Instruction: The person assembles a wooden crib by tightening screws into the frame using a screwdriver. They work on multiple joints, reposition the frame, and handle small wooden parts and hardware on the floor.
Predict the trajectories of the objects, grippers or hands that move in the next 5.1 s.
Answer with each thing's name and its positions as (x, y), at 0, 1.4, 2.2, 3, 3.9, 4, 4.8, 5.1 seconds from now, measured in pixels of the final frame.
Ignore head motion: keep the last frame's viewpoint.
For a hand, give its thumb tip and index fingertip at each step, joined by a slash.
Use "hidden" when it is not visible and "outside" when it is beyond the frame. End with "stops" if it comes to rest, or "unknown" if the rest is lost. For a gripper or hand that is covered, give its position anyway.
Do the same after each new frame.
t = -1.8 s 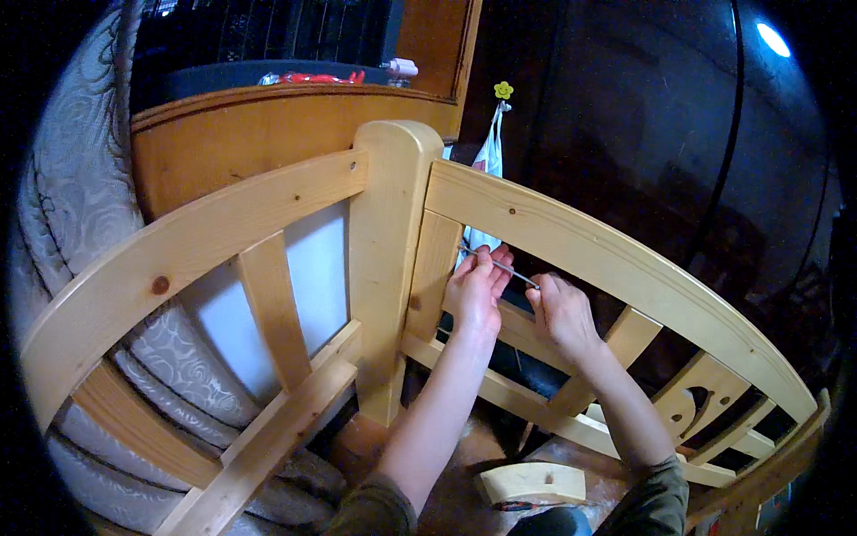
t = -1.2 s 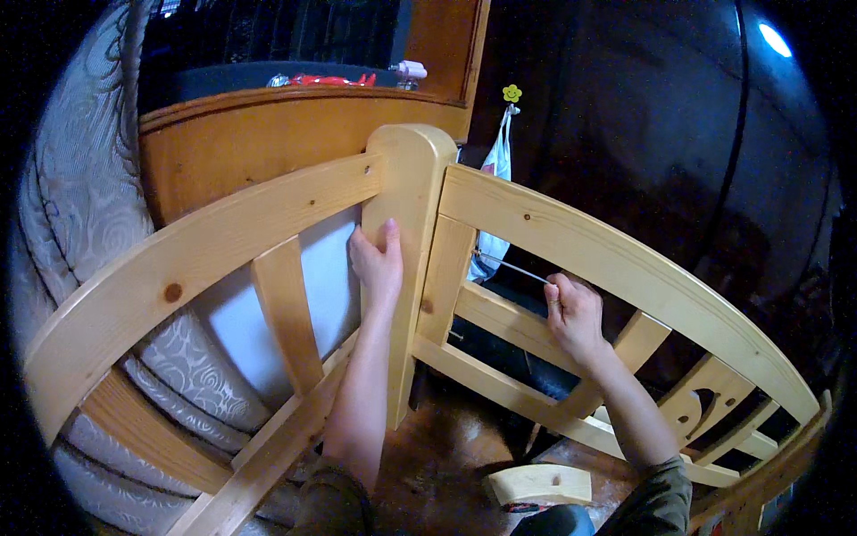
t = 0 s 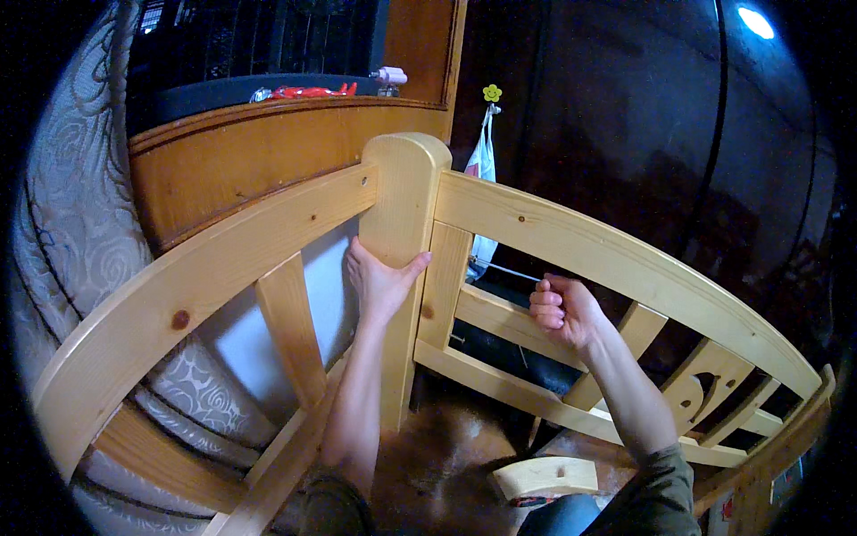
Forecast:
left hand: (424, 260)/(360, 237) (486, 279)/(478, 279) (507, 319)/(493, 294) (403, 246)/(358, 242) (406, 249)/(361, 240) (406, 254)/(368, 242) (432, 266)/(373, 246) (431, 272)/(359, 250)
right hand: (546, 274)/(551, 287) (525, 268)/(522, 291) (548, 306)/(547, 275) (545, 301)/(547, 278) (546, 271)/(541, 293) (544, 279)/(540, 299) (553, 292)/(557, 299) (561, 282)/(558, 313)

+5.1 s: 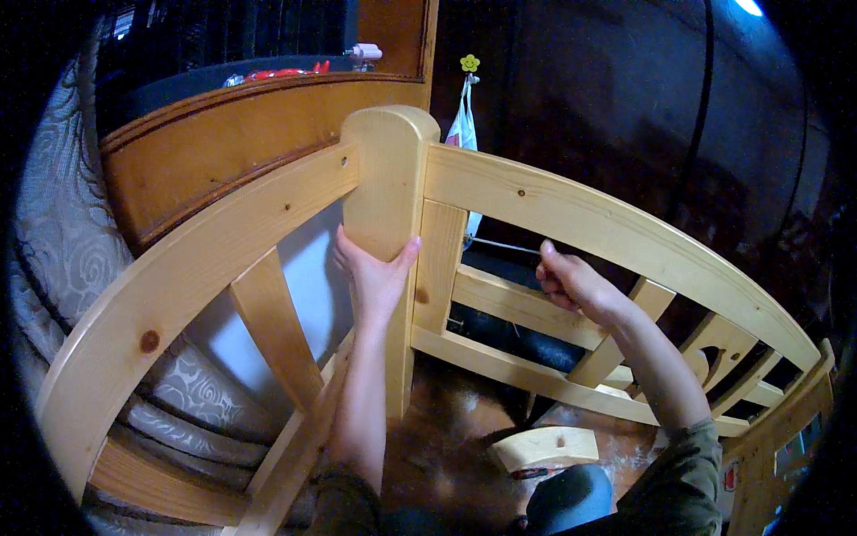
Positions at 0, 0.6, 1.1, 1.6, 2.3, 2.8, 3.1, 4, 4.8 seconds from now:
left hand: (413, 245)/(339, 227) (434, 252)/(343, 224) (504, 242)/(517, 248) (369, 240)/(353, 236) (354, 219)/(356, 231) (390, 230)/(355, 222) (402, 239)/(357, 219) (404, 243)/(358, 219) (396, 243)/(355, 221)
right hand: (548, 247)/(548, 281) (542, 249)/(567, 286) (537, 267)/(554, 300) (552, 285)/(556, 270) (552, 247)/(552, 275) (550, 255)/(546, 276) (552, 246)/(548, 272) (544, 260)/(561, 257) (537, 252)/(553, 290)

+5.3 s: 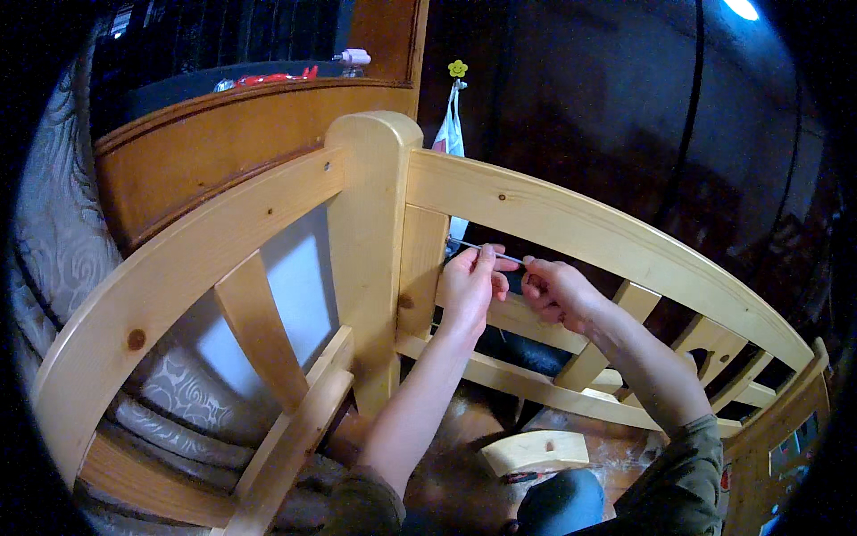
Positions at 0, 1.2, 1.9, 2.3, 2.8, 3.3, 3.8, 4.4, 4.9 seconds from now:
long metal screwdriver: (518, 261) (520, 270) (523, 268) (518, 267) (520, 259) (516, 259) (566, 272) (500, 345) (501, 345)
left hand: (491, 245)/(503, 251) (354, 218)/(343, 224) (363, 223)/(338, 219) (403, 246)/(323, 225) (400, 247)/(325, 225) (403, 246)/(323, 226) (382, 290)/(366, 285) (466, 332)/(477, 329) (464, 332)/(473, 330)
right hand: (528, 259)/(541, 287) (526, 292)/(537, 282) (529, 285)/(536, 271) (522, 276)/(531, 273) (534, 247)/(531, 269) (527, 259)/(526, 270) (574, 265)/(566, 282) (511, 351)/(515, 348) (508, 350)/(513, 347)

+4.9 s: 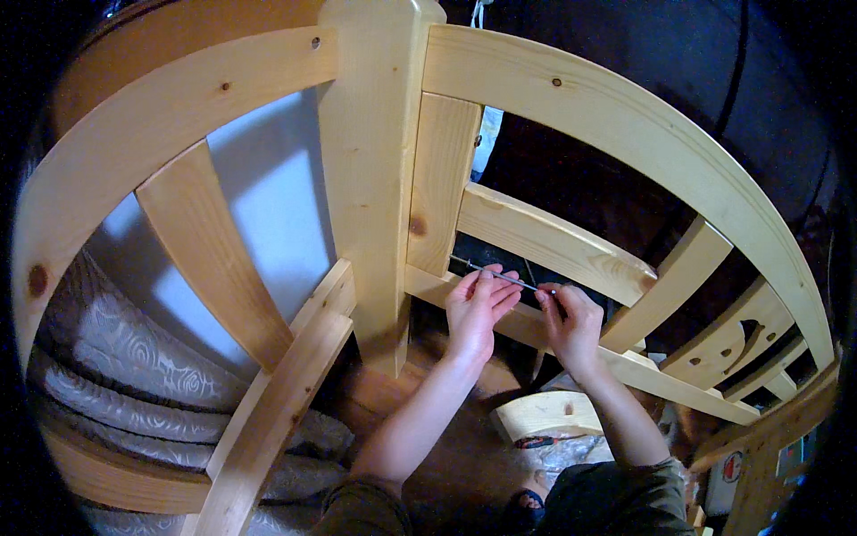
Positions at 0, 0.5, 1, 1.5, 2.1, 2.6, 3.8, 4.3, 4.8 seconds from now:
right hand: (542, 296)/(548, 292) (544, 284)/(547, 289) (555, 280)/(549, 299) (552, 276)/(557, 298) (545, 281)/(551, 312) (541, 304)/(553, 298) (538, 296)/(552, 308) (540, 306)/(555, 298) (545, 279)/(548, 283)

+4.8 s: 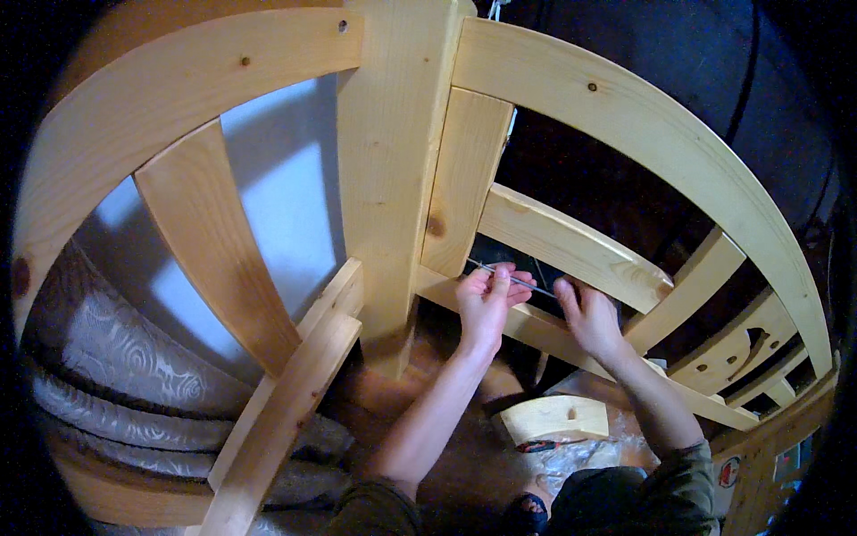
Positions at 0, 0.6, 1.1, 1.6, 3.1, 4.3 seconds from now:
right hand: (562, 285)/(564, 288) (557, 302)/(566, 303) (551, 325)/(567, 303) (559, 289)/(559, 295) (563, 277)/(557, 295) (548, 309)/(563, 297)

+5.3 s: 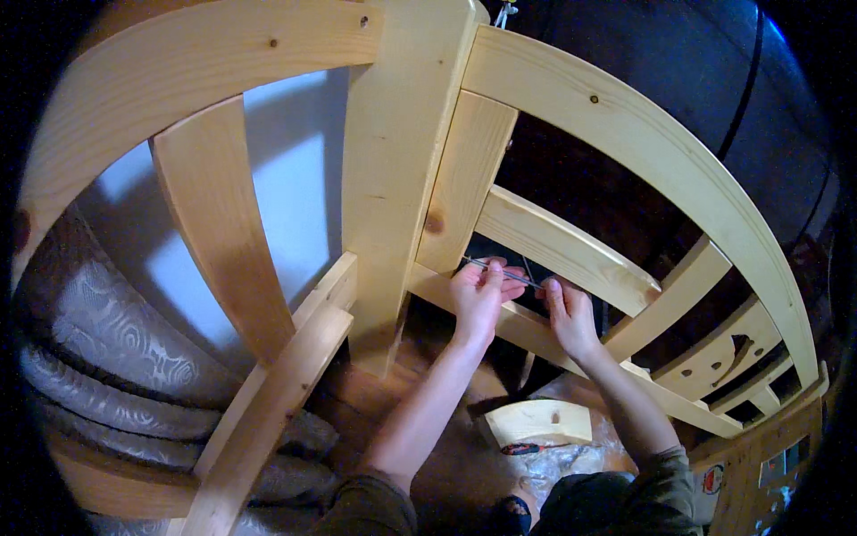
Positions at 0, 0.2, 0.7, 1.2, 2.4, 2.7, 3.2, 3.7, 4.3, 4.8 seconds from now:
right hand: (550, 282)/(546, 297) (553, 274)/(546, 290) (542, 299)/(555, 292) (543, 287)/(544, 310) (546, 282)/(545, 293) (543, 270)/(539, 287) (535, 295)/(547, 296) (540, 281)/(560, 308) (535, 312)/(544, 305) (532, 312)/(540, 303)

